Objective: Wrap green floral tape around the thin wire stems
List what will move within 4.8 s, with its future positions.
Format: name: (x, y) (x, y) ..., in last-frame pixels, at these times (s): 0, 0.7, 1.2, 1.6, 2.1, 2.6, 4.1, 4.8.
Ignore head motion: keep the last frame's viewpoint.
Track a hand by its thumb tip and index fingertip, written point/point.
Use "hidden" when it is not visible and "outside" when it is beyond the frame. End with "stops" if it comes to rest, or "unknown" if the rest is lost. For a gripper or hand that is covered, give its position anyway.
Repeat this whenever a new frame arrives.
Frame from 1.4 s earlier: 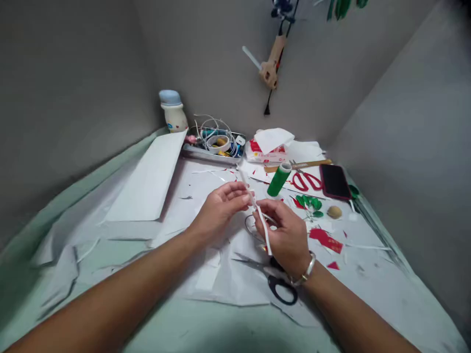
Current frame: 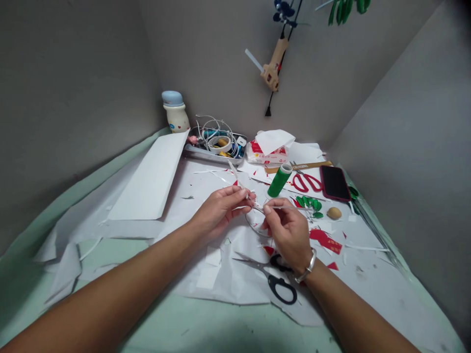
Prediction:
black-handled scissors: (269, 273) (269, 273) (268, 271) (268, 267) (284, 270) (300, 229) (289, 226) (285, 236)
coil of thin silver wire: (257, 220) (255, 219) (254, 222) (254, 220) (255, 222) (256, 224) (263, 227) (268, 216)
thin red and white wire stem: (240, 182) (237, 179) (234, 176) (236, 176) (238, 176) (240, 179) (252, 188) (248, 185)
narrow white paper strip: (264, 209) (266, 205) (243, 223) (246, 225) (242, 227) (244, 234) (260, 238) (241, 221)
left hand: (249, 193)/(250, 197) (246, 192)/(245, 194) (243, 188)/(243, 191) (244, 190)/(244, 190) (245, 190)/(243, 192) (247, 193)/(247, 196) (257, 202)/(253, 205) (251, 196)/(248, 199)
right hand: (267, 210)/(264, 212) (260, 208)/(257, 215) (289, 270)/(286, 269) (286, 271)/(269, 265) (313, 283)/(284, 272) (314, 244)/(299, 226) (302, 236)/(286, 225) (305, 243)/(287, 238)

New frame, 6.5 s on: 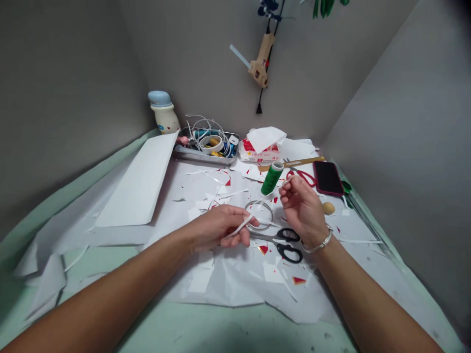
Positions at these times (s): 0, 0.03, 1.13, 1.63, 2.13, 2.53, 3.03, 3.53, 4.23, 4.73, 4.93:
thin red and white wire stem: (281, 183) (281, 184) (276, 183) (264, 188) (265, 189) (264, 190) (263, 193) (262, 194) stops
narrow white paper strip: (241, 227) (239, 229) (279, 272) stops
left hand: (253, 217)/(260, 226) (254, 222)/(259, 227) (261, 253)/(256, 250) (248, 203)/(248, 194) (250, 203)/(249, 206) (248, 204)/(244, 208) (246, 203)/(242, 207) (245, 206)/(246, 202) (243, 200)/(245, 199) (243, 204)/(245, 199) (240, 202)/(245, 193)
right hand: (293, 178)/(292, 183) (294, 178)/(292, 183) (292, 179)/(288, 183) (284, 184)/(280, 188) (283, 184)/(279, 187) (284, 184)/(280, 187) (283, 187)/(278, 189) (280, 187)/(278, 190) (278, 187)/(275, 190) (275, 189)/(273, 192) (274, 189)/(271, 193)

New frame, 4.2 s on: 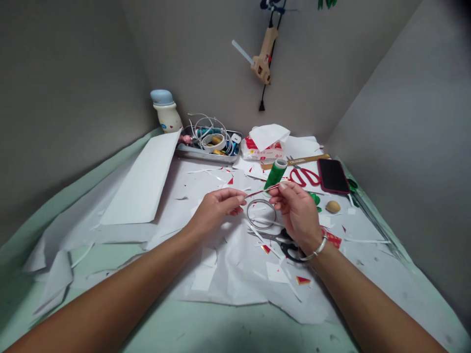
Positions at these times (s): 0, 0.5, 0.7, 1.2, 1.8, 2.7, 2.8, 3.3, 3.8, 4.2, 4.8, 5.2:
thin red and white wire stem: (263, 191) (262, 193) (261, 193) (259, 192) (248, 201) (249, 204) (249, 205) (248, 207) (250, 205) (249, 209) (246, 210) (253, 207)
left hand: (245, 199)/(247, 198) (245, 202)/(247, 197) (242, 201)/(247, 191) (236, 191)/(243, 185) (248, 208)/(251, 199) (248, 210)/(250, 212) (246, 209)/(249, 211) (244, 210)/(246, 214) (247, 210)/(250, 213) (245, 212)/(248, 215) (243, 210)/(246, 212) (249, 215)/(254, 218)
right hand: (280, 185)/(278, 189) (277, 187)/(275, 190) (276, 187)/(273, 191) (274, 187)/(270, 192) (253, 202)/(249, 202) (254, 207)/(252, 210) (254, 208)/(251, 207) (255, 215)/(249, 216) (256, 211)/(251, 214) (256, 215)/(251, 216) (254, 221)/(248, 222) (258, 210)/(253, 213)

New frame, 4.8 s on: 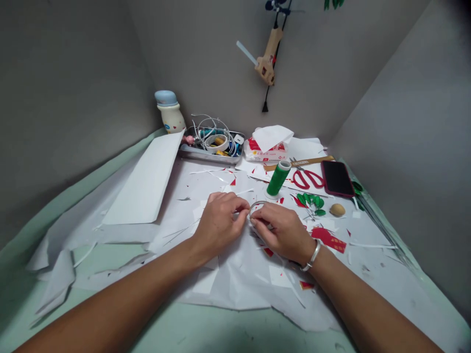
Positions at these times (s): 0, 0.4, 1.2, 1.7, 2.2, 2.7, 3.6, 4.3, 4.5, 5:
left hand: (247, 211)/(249, 214) (253, 217)/(258, 220) (250, 213)/(254, 215) (251, 219)/(256, 222) (249, 217)/(254, 219) (247, 210)/(251, 213) (251, 217)/(255, 219) (247, 213)/(253, 214) stops
right hand: (257, 223)/(252, 224) (262, 212)/(257, 215) (259, 218)/(253, 220) (262, 211)/(258, 214) (260, 217)/(255, 219) (257, 224)/(252, 226) (260, 215)/(257, 217) (256, 220)/(250, 221) (257, 224)/(252, 225) (258, 217)/(252, 218)

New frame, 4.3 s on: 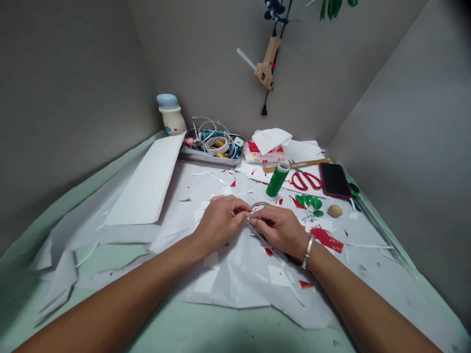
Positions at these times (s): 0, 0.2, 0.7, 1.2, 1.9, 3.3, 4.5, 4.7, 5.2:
left hand: (247, 213)/(253, 214) (247, 214)/(252, 216) (252, 213)/(256, 216) (251, 221)/(256, 224) (252, 221)/(257, 224) (250, 217)/(255, 220) (244, 211)/(249, 214) (251, 218)/(255, 223) (247, 212)/(251, 214)
right hand: (256, 220)/(250, 221) (257, 225)/(252, 225) (258, 217)/(252, 218) (262, 213)/(258, 216) (262, 212)/(258, 215) (260, 213)/(256, 216) (254, 224)/(250, 228) (261, 214)/(257, 217) (256, 224)/(251, 227)

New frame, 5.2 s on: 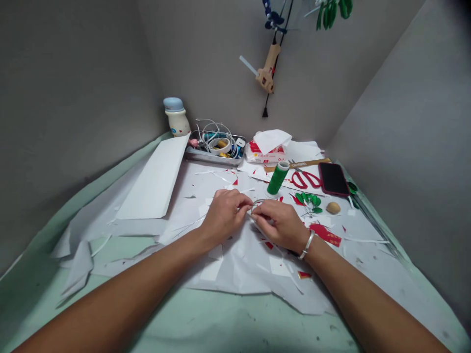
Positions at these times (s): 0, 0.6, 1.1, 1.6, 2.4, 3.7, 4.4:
thin red and white wire stem: (251, 209) (252, 205) (257, 207) (252, 207) (251, 206) (248, 201) (241, 189)
left hand: (248, 207)/(252, 209) (253, 204)/(254, 205) (255, 213)/(259, 215) (249, 207)/(253, 207) (250, 206)/(255, 206) (247, 204)/(253, 204) (239, 192)/(242, 190)
right hand: (257, 218)/(252, 220) (259, 211)/(254, 214) (262, 205)/(259, 208) (259, 216)/(255, 218) (259, 213)/(253, 216) (257, 217)/(263, 219) (255, 223)/(248, 218)

